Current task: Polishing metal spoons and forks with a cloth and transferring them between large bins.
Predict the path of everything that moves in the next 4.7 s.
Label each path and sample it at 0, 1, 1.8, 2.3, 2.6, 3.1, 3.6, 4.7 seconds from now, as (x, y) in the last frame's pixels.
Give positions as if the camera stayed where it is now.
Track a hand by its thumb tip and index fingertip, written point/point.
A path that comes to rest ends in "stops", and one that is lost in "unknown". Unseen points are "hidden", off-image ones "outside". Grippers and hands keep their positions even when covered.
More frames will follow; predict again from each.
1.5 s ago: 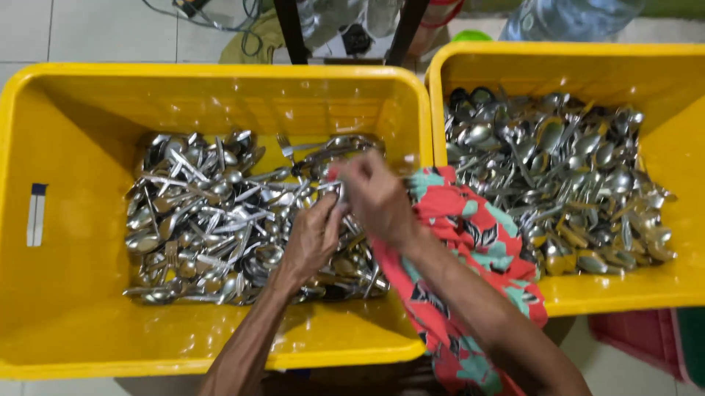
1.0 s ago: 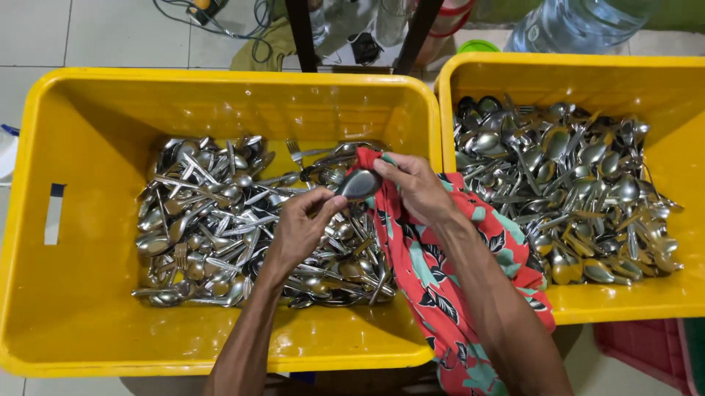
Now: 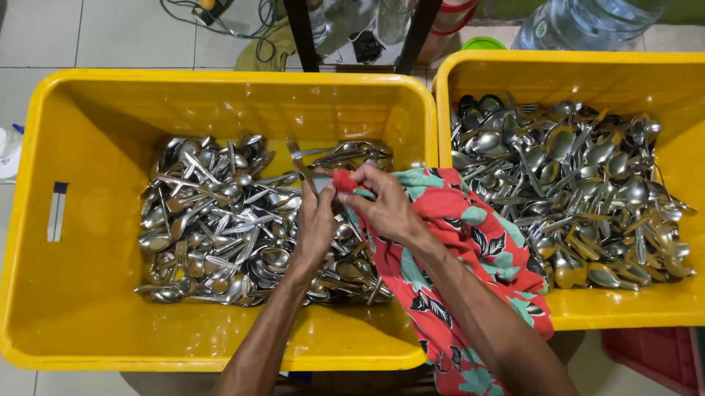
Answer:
red floral cloth: (457, 264) (446, 251) (459, 261) (445, 262) (455, 265) (449, 253) (455, 271) (467, 298)
metal spoon: (317, 181) (337, 208) (339, 201) (346, 208) (347, 178) (426, 130) (387, 147) (420, 224)
left hand: (332, 188)/(334, 182) (333, 195)/(347, 217) (333, 216)/(334, 194) (320, 220)/(331, 194) (349, 197)/(299, 127) (358, 192)/(368, 216) (371, 203)/(375, 190) (423, 244)/(428, 260)
right hand: (340, 202)/(343, 183) (351, 172)/(329, 153) (349, 191)/(340, 180) (370, 182)/(360, 183) (371, 192)/(355, 160) (425, 135)/(412, 144) (407, 165)/(401, 155) (408, 204)/(403, 204)

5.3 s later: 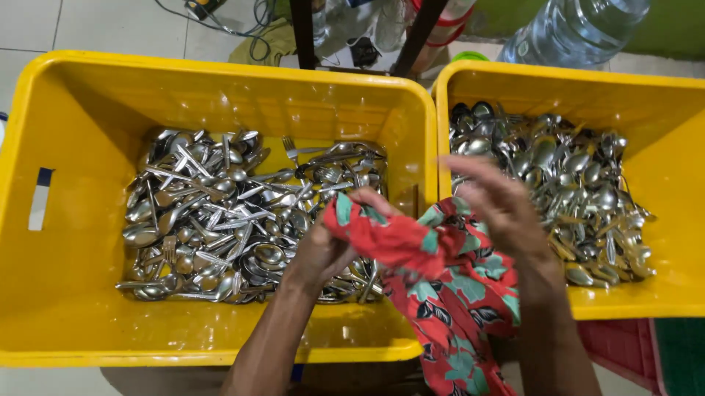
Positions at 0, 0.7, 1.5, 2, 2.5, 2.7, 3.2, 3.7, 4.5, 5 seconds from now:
red floral cloth: (441, 275) (439, 245) (466, 301) (558, 265) (463, 247) (463, 237) (469, 235) (474, 232) (465, 240) (456, 238)
metal spoon: hidden hidden hidden hidden hidden hidden hidden hidden (282, 150) (303, 173)
left hand: (365, 220)/(385, 212) (336, 209)/(364, 191) (432, 232)/(435, 237) (531, 347)/(538, 280) (344, 223)/(340, 218) (291, 174)/(291, 169) (292, 174)/(284, 166) (292, 167)/(287, 166) (279, 147)/(283, 144) (273, 141)/(279, 153)
right hand: (462, 193)/(446, 168) (511, 172)/(503, 146) (481, 299)/(441, 230) (625, 171)/(620, 139) (389, 135)/(382, 143) (392, 133)/(387, 119) (380, 131)/(371, 135) (379, 132)/(371, 135) (370, 140)/(370, 141) (373, 145)/(374, 145)

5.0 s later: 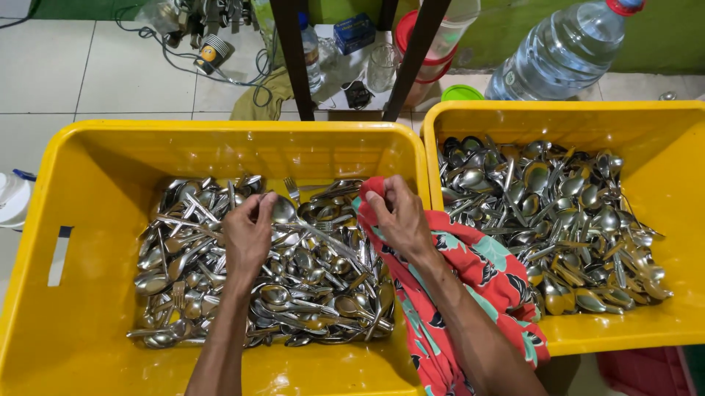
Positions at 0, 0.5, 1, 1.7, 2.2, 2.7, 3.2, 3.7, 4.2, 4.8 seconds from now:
red floral cloth: (457, 286) (460, 287) (460, 284) (441, 288) (446, 293) (447, 290) (454, 291) (447, 292) (449, 286) (452, 288)
metal spoon: (303, 225) (324, 262) (342, 286) (323, 235) (312, 217) (314, 221) (294, 218) (324, 221) (348, 143) (365, 136)
left hand: (272, 198)/(279, 207) (303, 209)/(308, 225) (336, 228)/(341, 242) (302, 193)/(311, 196) (295, 190)/(306, 204) (297, 197)/(307, 209) (258, 190)/(269, 201) (315, 193)/(323, 204) (349, 234)/(355, 214) (375, 241)/(378, 257)
right hand: (368, 196)/(370, 196) (357, 221)/(360, 214) (372, 199)/(382, 181) (357, 218)/(354, 237) (333, 236)/(336, 251) (334, 241)/(341, 258) (346, 250)/(349, 264) (339, 239)/(344, 255) (364, 204)/(357, 216) (375, 194)/(369, 211)

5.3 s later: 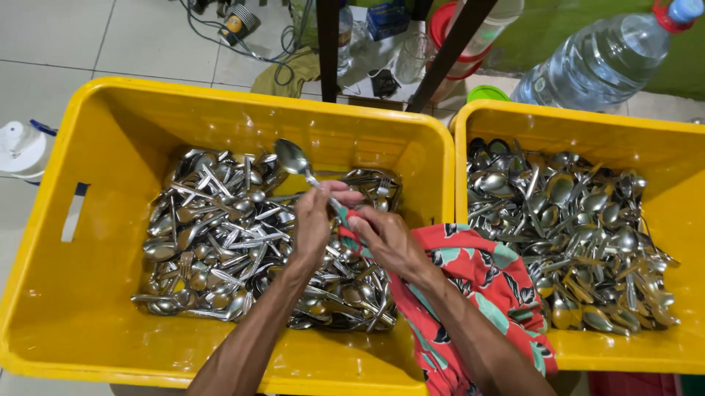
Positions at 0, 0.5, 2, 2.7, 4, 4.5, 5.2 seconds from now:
metal spoon: (308, 176) (348, 178) (360, 194) (371, 195) (364, 187) (352, 179) (349, 175)
left hand: (320, 186)/(345, 186) (335, 196)/(353, 207) (345, 212)/(357, 223) (348, 216)/(355, 225) (347, 214)/(357, 217) (336, 203)/(346, 206) (343, 205)/(358, 211)
right hand: (355, 221)/(354, 231) (391, 184)/(391, 178) (372, 181)/(368, 178) (388, 169)/(380, 170) (387, 188)/(377, 185) (399, 177)/(391, 175) (383, 191)/(374, 189)

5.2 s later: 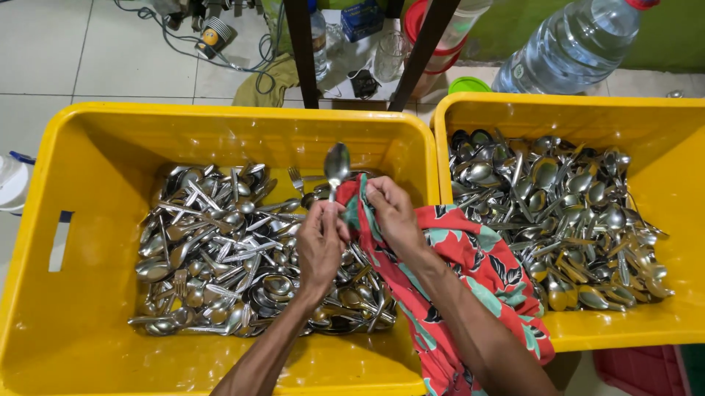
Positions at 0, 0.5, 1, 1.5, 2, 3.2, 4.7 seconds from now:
metal spoon: (335, 178) (358, 166) (364, 168) (358, 172) (358, 186) (410, 178) hidden
left hand: (331, 208)/(347, 213) (349, 203)/(346, 199) (360, 214)/(363, 221) (354, 203)/(370, 211) (351, 203)/(367, 229) (336, 217)/(334, 225) (361, 228)/(373, 216)
right hand: (370, 191)/(361, 190) (360, 182)/(360, 175) (367, 180)/(364, 184) (368, 189)/(362, 189) (371, 184)/(365, 193) (391, 193)/(399, 194) (395, 262)/(398, 277)

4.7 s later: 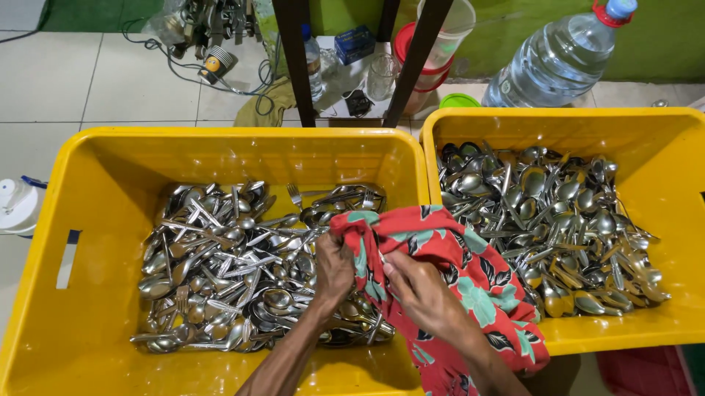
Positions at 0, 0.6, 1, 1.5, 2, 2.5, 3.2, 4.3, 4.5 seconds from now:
red floral cloth: (452, 280) (450, 280) (459, 286) (465, 311) (455, 307) (419, 285) (443, 311) (446, 326) (458, 323)
left hand: (352, 237)/(365, 226) (362, 238)/(368, 233) (379, 245)/(389, 249) (405, 257)/(410, 285) (394, 281)/(413, 273) (313, 231)/(337, 225) (411, 257)/(415, 234) (410, 262)/(421, 282) (404, 270)/(430, 234)
right hand: (387, 269)/(390, 283) (391, 279)/(383, 255) (385, 270)/(381, 276) (417, 212)/(412, 228) (574, 136)/(620, 127) (430, 237)/(419, 241) (461, 253)/(441, 254) (494, 331)/(417, 248) (475, 293)/(473, 254)

